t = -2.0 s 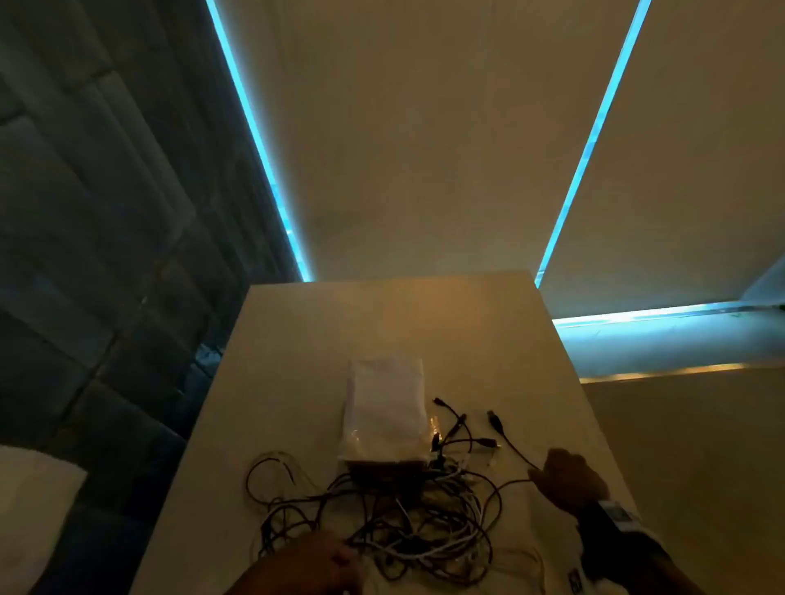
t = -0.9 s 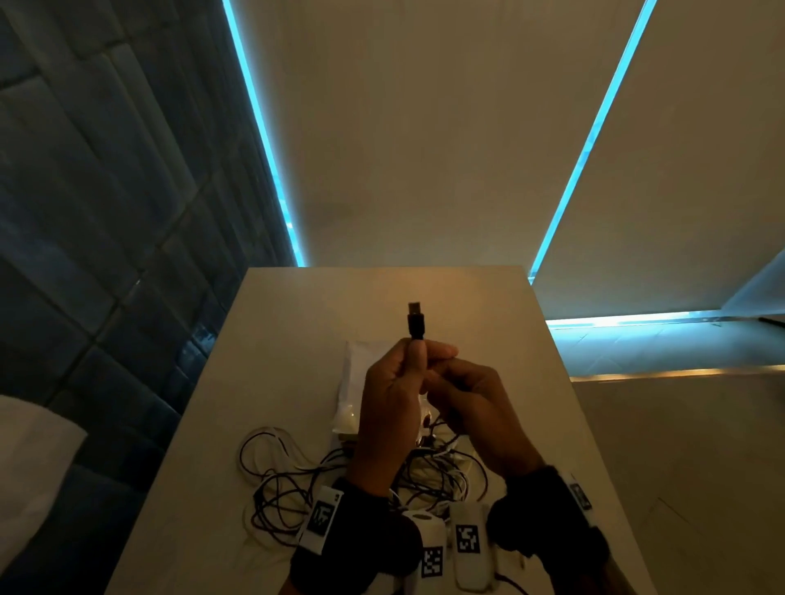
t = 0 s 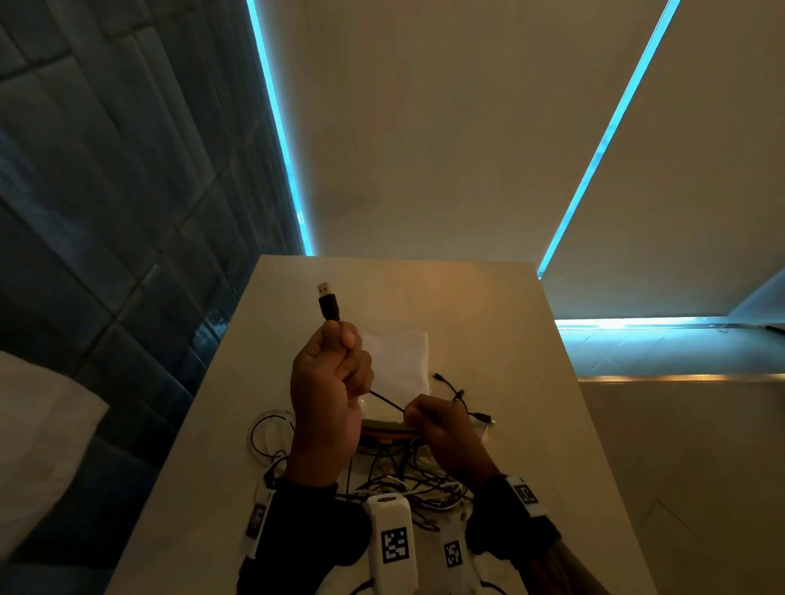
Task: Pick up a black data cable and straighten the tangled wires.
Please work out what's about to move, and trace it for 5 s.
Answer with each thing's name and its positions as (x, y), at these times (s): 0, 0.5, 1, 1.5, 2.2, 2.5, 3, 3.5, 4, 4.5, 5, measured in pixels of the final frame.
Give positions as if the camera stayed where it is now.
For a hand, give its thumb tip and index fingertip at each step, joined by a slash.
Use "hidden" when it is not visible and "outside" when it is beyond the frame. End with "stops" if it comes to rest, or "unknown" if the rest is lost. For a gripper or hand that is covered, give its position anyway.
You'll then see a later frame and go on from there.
black USB data cable: (372, 393) (386, 362) (367, 373) (359, 370) (374, 364) (361, 373) (351, 371) (355, 371) (371, 356) (361, 367) (364, 371)
left hand: (339, 324)/(353, 347) (354, 330)/(371, 352) (348, 328)/(365, 350) (351, 326)/(364, 353) (351, 344)/(366, 366) (344, 339)/(365, 360) (343, 328)/(353, 354) (345, 321)/(359, 354) (355, 334)/(374, 361) (340, 325)/(358, 352) (354, 323)/(368, 354)
right hand: (408, 412)/(411, 428) (426, 356)/(423, 370) (383, 403)/(389, 428) (396, 409)/(401, 430) (426, 367)/(419, 386) (397, 373)/(396, 400) (382, 410)/(393, 431) (401, 428)/(410, 451) (413, 355)/(406, 378) (382, 397)/(386, 423) (395, 413)/(403, 436)

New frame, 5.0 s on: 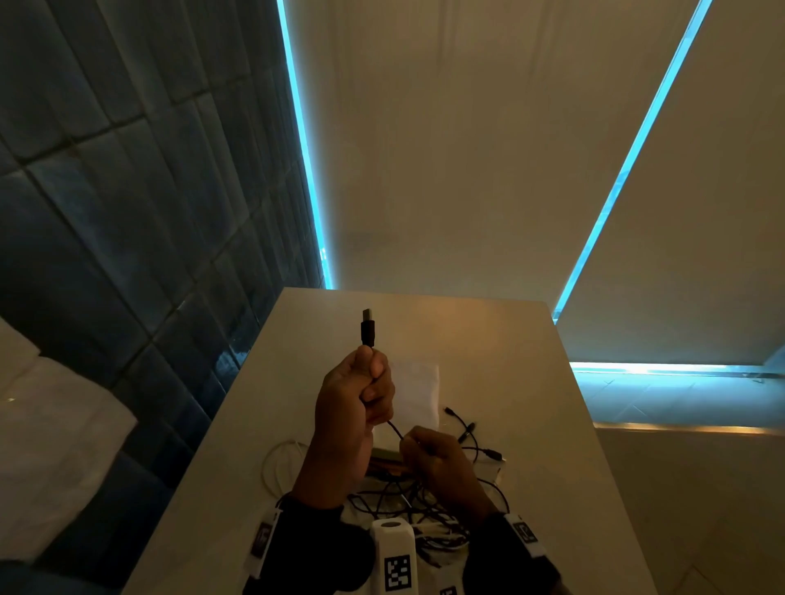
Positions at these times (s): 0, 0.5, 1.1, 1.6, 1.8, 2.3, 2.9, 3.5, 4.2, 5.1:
black USB data cable: (374, 395) (375, 398) (378, 398) (370, 381) (369, 385) (367, 391) (367, 382) (366, 380) (366, 393) (359, 379)
left hand: (367, 348)/(378, 376) (366, 357)/(379, 381) (364, 362)/(380, 389) (349, 345)/(362, 369) (346, 345)/(360, 369) (347, 353)/(362, 375) (343, 346)/(357, 367) (344, 340)/(355, 366) (354, 361)/(370, 380) (336, 342)/(349, 365)
right hand: (403, 440)/(410, 462) (424, 431)/(423, 450) (400, 402)/(400, 427) (397, 431)/(400, 451) (401, 438)/(402, 454) (422, 400)/(416, 418) (388, 412)/(389, 435) (402, 450)/(406, 474) (397, 393)/(396, 410) (400, 457)/(402, 476)

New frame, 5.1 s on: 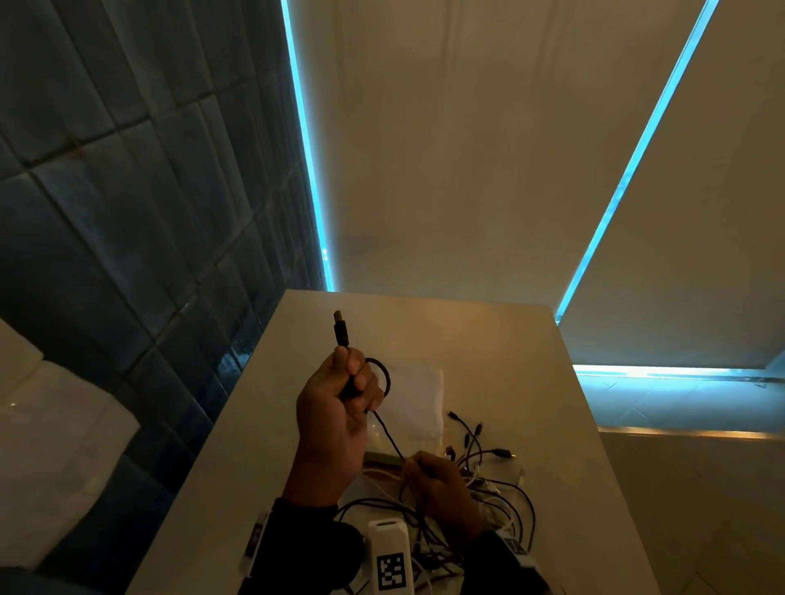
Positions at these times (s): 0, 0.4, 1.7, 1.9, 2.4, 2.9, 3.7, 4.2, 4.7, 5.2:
black USB data cable: (364, 385) (360, 397) (364, 373) (364, 376) (375, 407) (361, 374) (355, 379) (374, 395) (379, 386) (367, 387)
left hand: (343, 348)/(357, 372) (347, 358)/(359, 381) (343, 340)/(352, 363) (344, 341)/(355, 364) (362, 373)/(377, 395) (336, 343)/(346, 362) (332, 339)/(345, 367) (358, 359)/(371, 382) (356, 352)/(365, 381) (348, 350)/(354, 380)
right hand: (405, 463)/(407, 483) (413, 440)/(412, 457) (402, 465)/(405, 488) (404, 463)/(406, 488) (404, 397)/(397, 413) (390, 441)/(394, 463) (415, 451)/(411, 468) (391, 412)/(390, 426) (400, 448)/(398, 467) (400, 464)/(400, 488)

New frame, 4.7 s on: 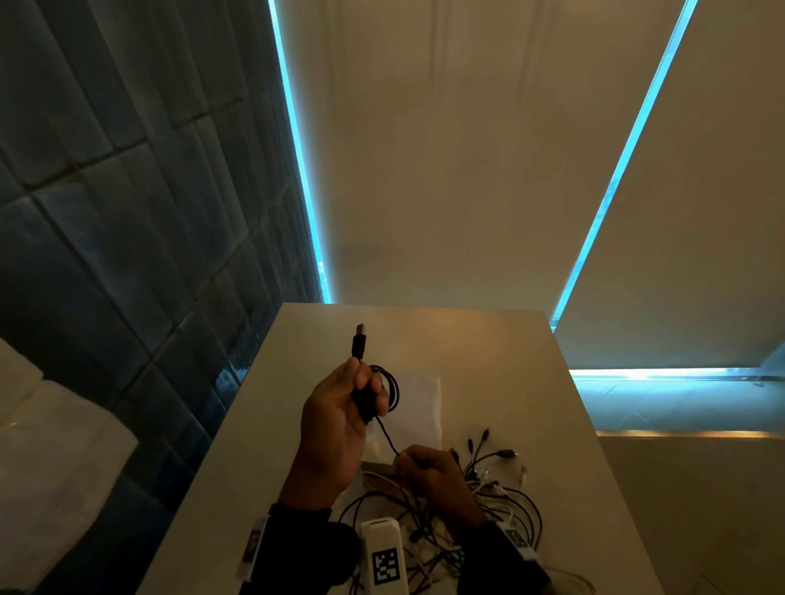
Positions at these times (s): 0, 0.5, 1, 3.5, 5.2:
left hand: (351, 361)/(361, 389) (344, 359)/(350, 389) (359, 375)/(369, 399) unknown
right hand: (399, 456)/(397, 475) (399, 473)/(400, 496) (395, 392)/(391, 407) unknown

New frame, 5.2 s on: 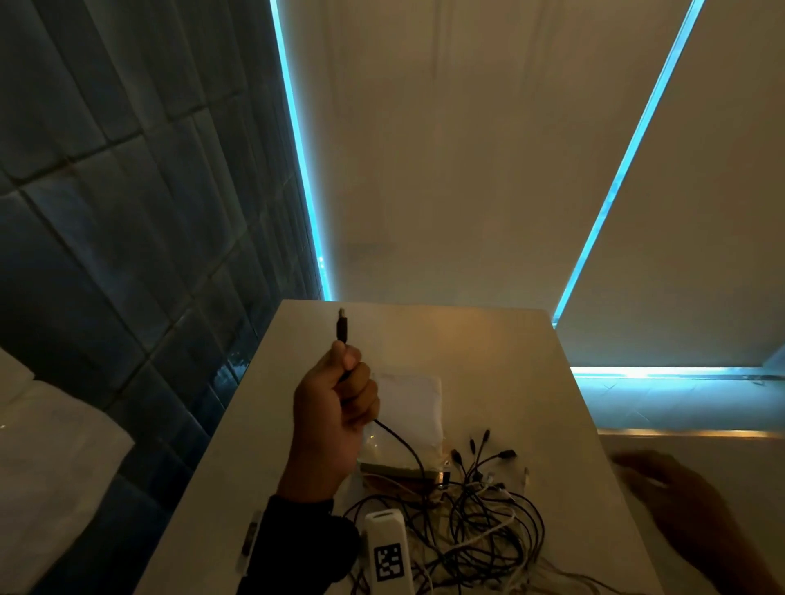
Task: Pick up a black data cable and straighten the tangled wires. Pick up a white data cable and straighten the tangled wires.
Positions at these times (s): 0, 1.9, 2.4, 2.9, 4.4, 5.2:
black USB data cable: hidden (398, 407) (317, 396) (338, 385) (367, 403) (349, 408)
white USB data cable: hidden hidden (576, 578) (576, 578) (399, 404) (376, 425)

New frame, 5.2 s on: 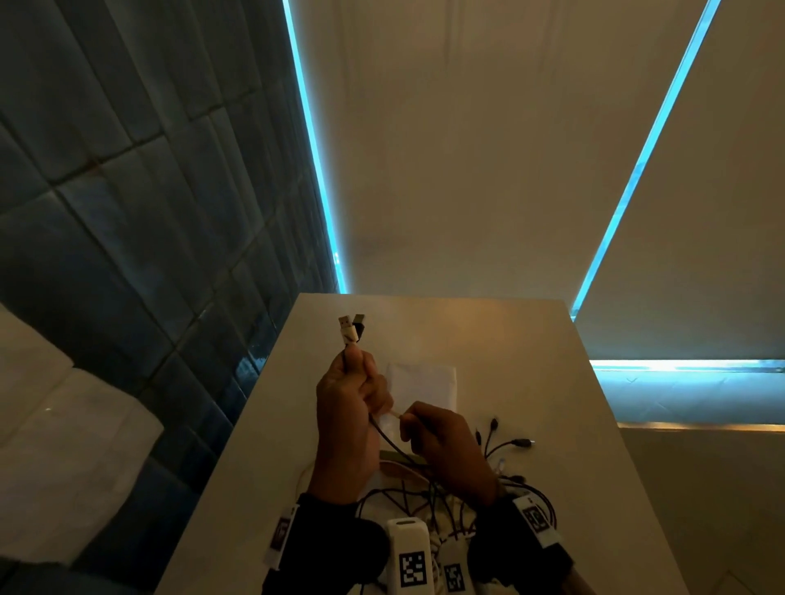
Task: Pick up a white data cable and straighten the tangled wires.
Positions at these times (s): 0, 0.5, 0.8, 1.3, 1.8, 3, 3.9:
black USB data cable: (364, 393) (370, 391) (386, 403) (370, 383) (339, 374) (405, 392) (392, 390)
white USB data cable: (391, 411) (408, 406) (418, 404) (396, 379) (363, 374) (417, 380) (413, 380)
left hand: (353, 345)/(373, 371) (366, 342)/(380, 370) (385, 356)/(398, 386) (362, 336)/(375, 363) (318, 329)/(332, 353) (395, 349)/(408, 376) (385, 342)/(401, 367)
right hand: (403, 413)/(408, 441) (444, 405)/(439, 426) (445, 370)/(440, 382) (394, 412)/(390, 444) (409, 407)/(415, 441) (431, 388)/(426, 412) (510, 402)/(522, 433)

